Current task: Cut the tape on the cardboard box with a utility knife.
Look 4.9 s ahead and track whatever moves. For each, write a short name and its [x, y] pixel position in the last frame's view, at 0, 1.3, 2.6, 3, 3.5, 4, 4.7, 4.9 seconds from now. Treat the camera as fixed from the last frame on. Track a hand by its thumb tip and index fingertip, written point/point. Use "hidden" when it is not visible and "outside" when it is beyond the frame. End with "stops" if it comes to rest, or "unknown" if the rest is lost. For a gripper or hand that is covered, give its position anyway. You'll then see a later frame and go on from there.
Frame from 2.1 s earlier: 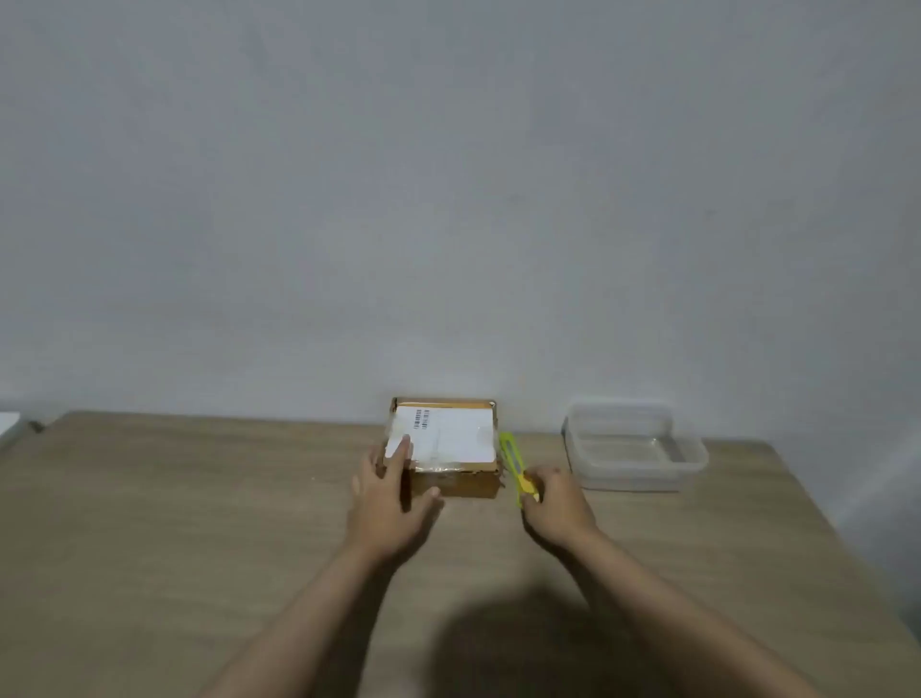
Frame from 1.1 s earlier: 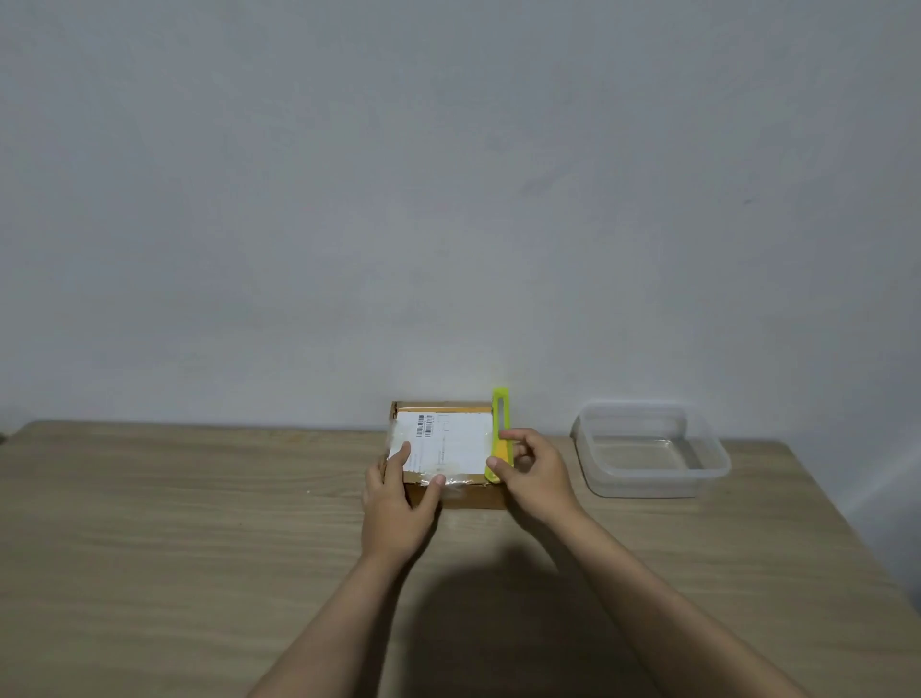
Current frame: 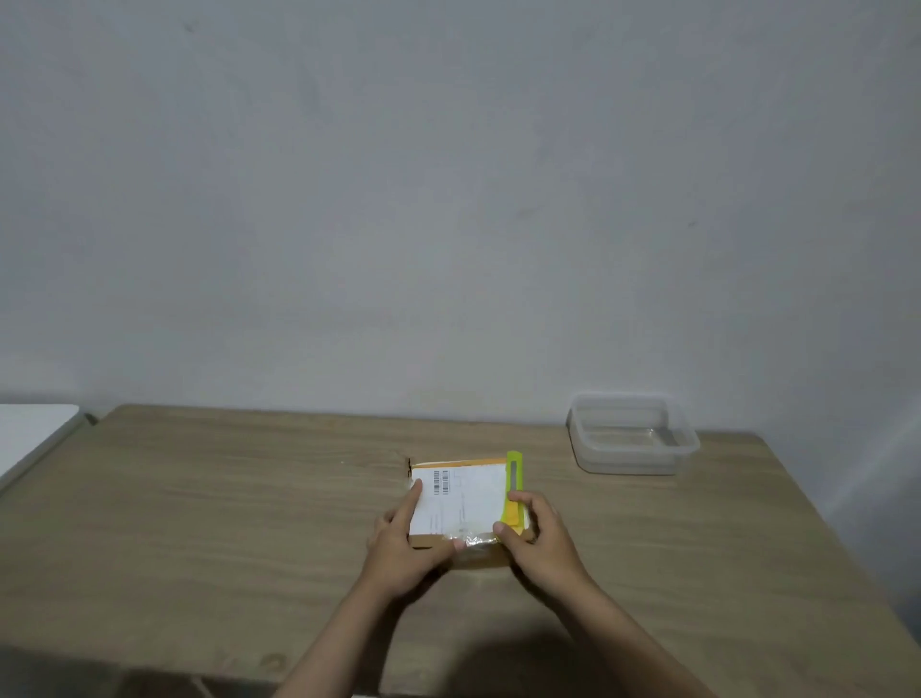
cardboard box with white label: [463, 507] [489, 585] [488, 582] [487, 583] [488, 585] [487, 583] [488, 586] [497, 588]
yellow-green utility knife: [514, 492] [600, 587] [581, 581] [568, 572] [570, 578] [591, 632] [613, 635] [612, 637]
left hand: [463, 545]/[420, 482] [474, 639]/[434, 549] [474, 640]/[434, 550] [474, 643]/[433, 551] [473, 640]/[433, 552] [476, 641]/[435, 554] [428, 591]/[446, 542] [459, 628]/[452, 547]
right hand: [495, 526]/[504, 499] [594, 601]/[589, 576] [589, 602]/[577, 559] [582, 605]/[570, 569] [582, 605]/[570, 570] [599, 643]/[579, 610] [622, 660]/[599, 610] [620, 668]/[598, 614]

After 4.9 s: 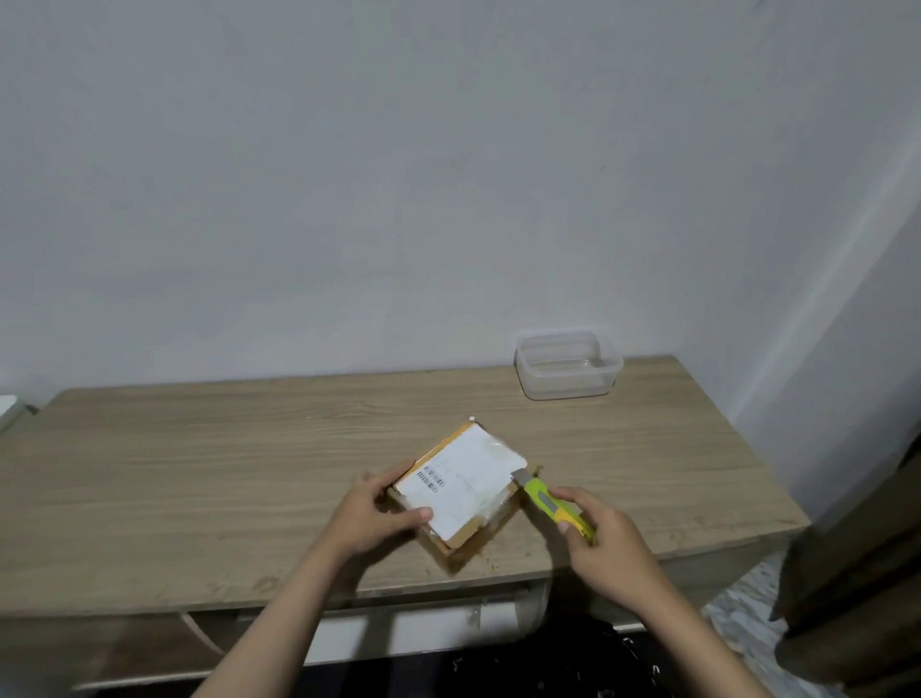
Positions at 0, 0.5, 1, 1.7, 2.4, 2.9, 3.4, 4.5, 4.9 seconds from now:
cardboard box with white label: [460, 489] [466, 493] [465, 494] [465, 493] [468, 494] [467, 495] [467, 495] [475, 501] [476, 503]
yellow-green utility knife: [555, 507] [553, 507] [555, 507] [551, 515] [549, 523] [544, 523] [547, 530] [572, 550] [583, 570]
left hand: [431, 522]/[419, 464] [450, 536]/[424, 474] [447, 539]/[429, 489] [449, 539]/[429, 486] [449, 540]/[430, 489] [451, 540]/[431, 491] [447, 541]/[429, 491] [449, 488]/[441, 462] [446, 485]/[448, 449]
right hand: [563, 528]/[544, 492] [556, 522]/[546, 491] [551, 518]/[545, 486] [555, 526]/[543, 496] [550, 538]/[539, 508] [550, 537]/[537, 508] [549, 543]/[537, 514] [573, 578]/[564, 538] [584, 597]/[571, 557]

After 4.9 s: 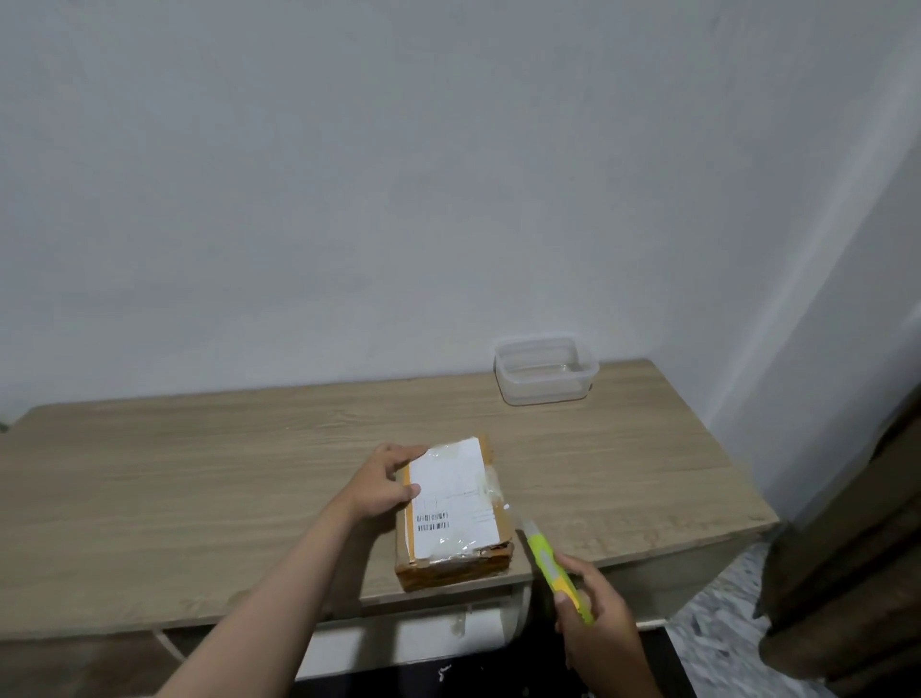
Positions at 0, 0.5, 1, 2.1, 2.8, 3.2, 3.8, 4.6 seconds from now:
cardboard box with white label: [452, 509] [432, 495] stops
yellow-green utility knife: [555, 573] [545, 543] [505, 485] [493, 478] [497, 495] [496, 494] [495, 495] [520, 514]
left hand: [421, 493]/[425, 457] [426, 524]/[382, 486] [429, 528]/[385, 475] [431, 529]/[382, 480] [437, 532]/[383, 480] [442, 533]/[380, 482] stops
right hand: [557, 599]/[544, 560] [545, 565]/[533, 530] [509, 498]/[502, 467] [497, 499]/[497, 486] [516, 518]/[506, 496] [519, 517]/[508, 491] [518, 515]/[505, 490] [522, 523]/[517, 496]

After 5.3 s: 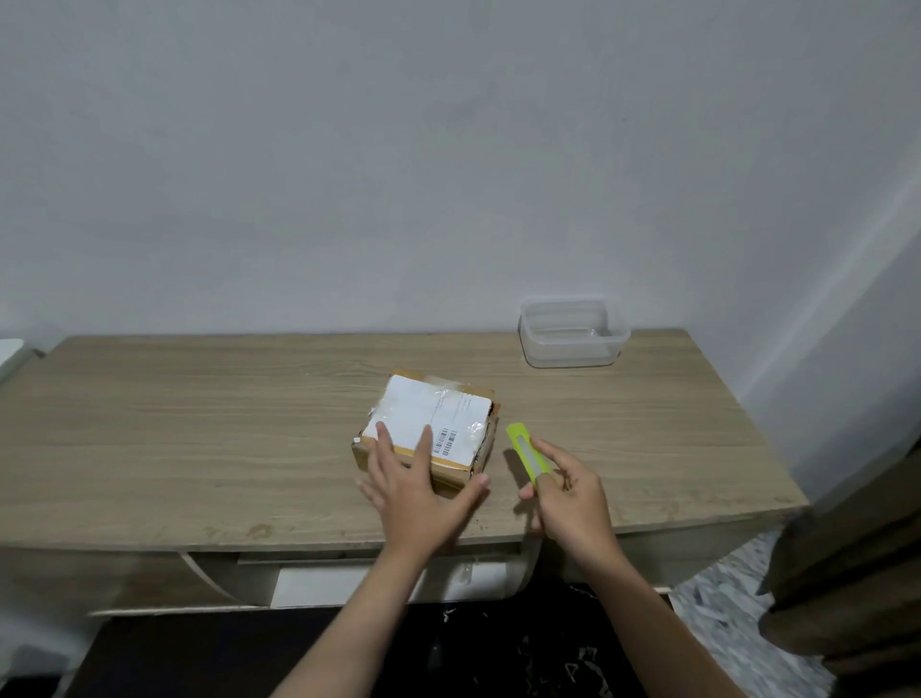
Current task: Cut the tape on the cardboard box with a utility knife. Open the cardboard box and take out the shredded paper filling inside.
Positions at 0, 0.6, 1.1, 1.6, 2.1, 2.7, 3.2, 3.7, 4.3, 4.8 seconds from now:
cardboard box with white label: [429, 430] [411, 416] [400, 400] [418, 391] [413, 386] [413, 385] [427, 428] [442, 459] stops
yellow-green utility knife: [530, 456] [516, 440] [510, 439] [516, 405] [505, 360] stops
left hand: [484, 477]/[431, 429] [398, 461]/[394, 431] [456, 432]/[396, 412] [381, 425]/[381, 386] [392, 414]/[376, 387] [392, 414]/[375, 387] [399, 463]/[355, 417] [410, 494]/[389, 454] [412, 492]/[388, 456] [422, 444]/[391, 408]
right hand: [541, 478]/[531, 434] [527, 457]/[518, 418] [510, 454]/[507, 414] [505, 410]/[522, 394] [505, 362]/[510, 358] [503, 364]/[505, 353] [459, 453]/[474, 418] [487, 388]/[508, 359] [461, 409]/[490, 362] [463, 442]/[476, 405]

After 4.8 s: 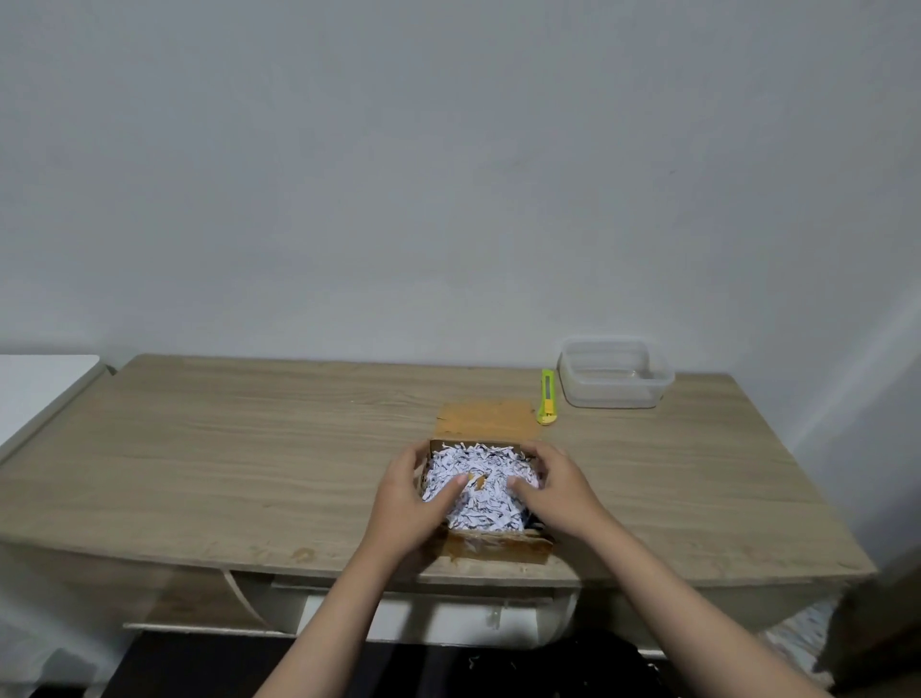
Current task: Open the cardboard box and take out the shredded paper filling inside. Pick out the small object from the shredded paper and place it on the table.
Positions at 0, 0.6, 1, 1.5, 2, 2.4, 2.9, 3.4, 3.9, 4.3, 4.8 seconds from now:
white shredded paper filling: [481, 486] [482, 481] [481, 488] [481, 485] [481, 461] [501, 424] [626, 424] [676, 475] [690, 477] [675, 477] [687, 479]
left hand: [467, 479]/[437, 440] [474, 522]/[462, 465] [469, 513]/[478, 467] [467, 529]/[479, 484] [475, 502]/[477, 446] [489, 453]/[494, 399] [621, 445]/[616, 390] [686, 495]/[671, 453] [692, 480]/[674, 428] [664, 487]/[659, 447] [693, 498]/[672, 447]
right hand: [506, 478]/[519, 442] [487, 518]/[503, 459] [469, 528]/[478, 473] [481, 532]/[488, 473] [482, 500]/[496, 449] [513, 456]/[516, 402] [644, 449]/[638, 399] [685, 499]/[678, 457] [712, 461]/[702, 433] [706, 487]/[696, 471] [728, 485]/[718, 463]

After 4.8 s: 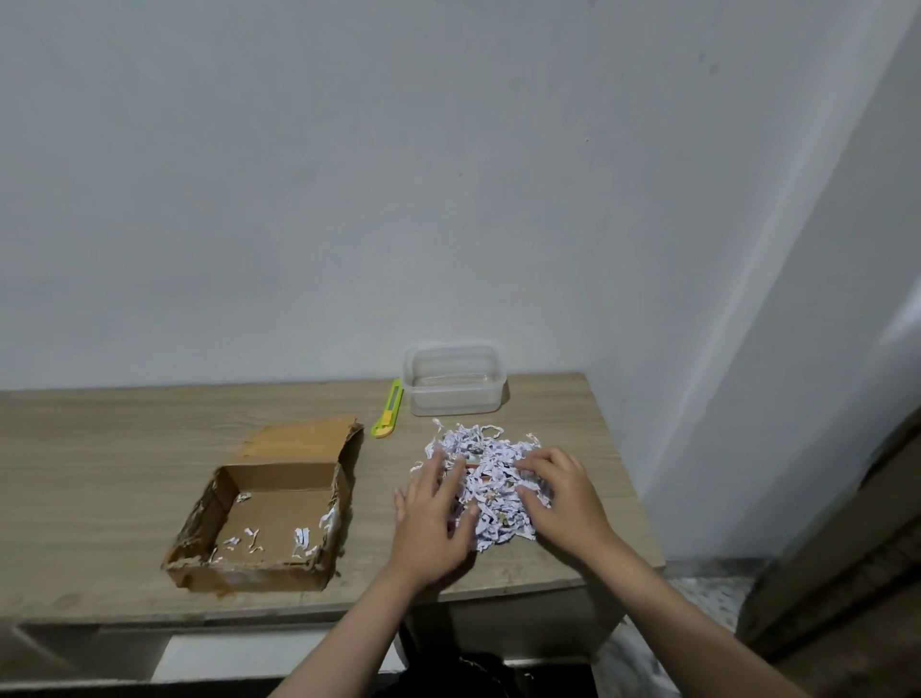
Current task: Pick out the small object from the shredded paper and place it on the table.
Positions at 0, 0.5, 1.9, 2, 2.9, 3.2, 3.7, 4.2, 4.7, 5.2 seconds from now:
small green item on cardboard strip: hidden [504, 482] [462, 485] [461, 484] [463, 444] [503, 414] [542, 408] [531, 417] stops
small red item on cardboard strip: hidden [462, 467] [462, 467] [462, 467] [462, 467] [462, 467] [462, 467] [462, 467] [450, 466] [471, 440]
left hand: [478, 504]/[465, 453] [462, 523]/[461, 478] [446, 513]/[441, 496] [446, 515]/[441, 495] [448, 513]/[439, 490] [449, 512]/[433, 471] [450, 507]/[430, 464] [450, 505]/[430, 464] [450, 506]/[432, 477] [449, 505]/[431, 479]
right hand: [519, 487]/[513, 465] [522, 507]/[517, 481] [468, 475]/[465, 466] [456, 479]/[455, 467] [490, 423]/[486, 417] [532, 386]/[527, 375] [568, 416]/[575, 408] [559, 431]/[559, 423] [447, 471]/[439, 466] [462, 440]/[455, 425]

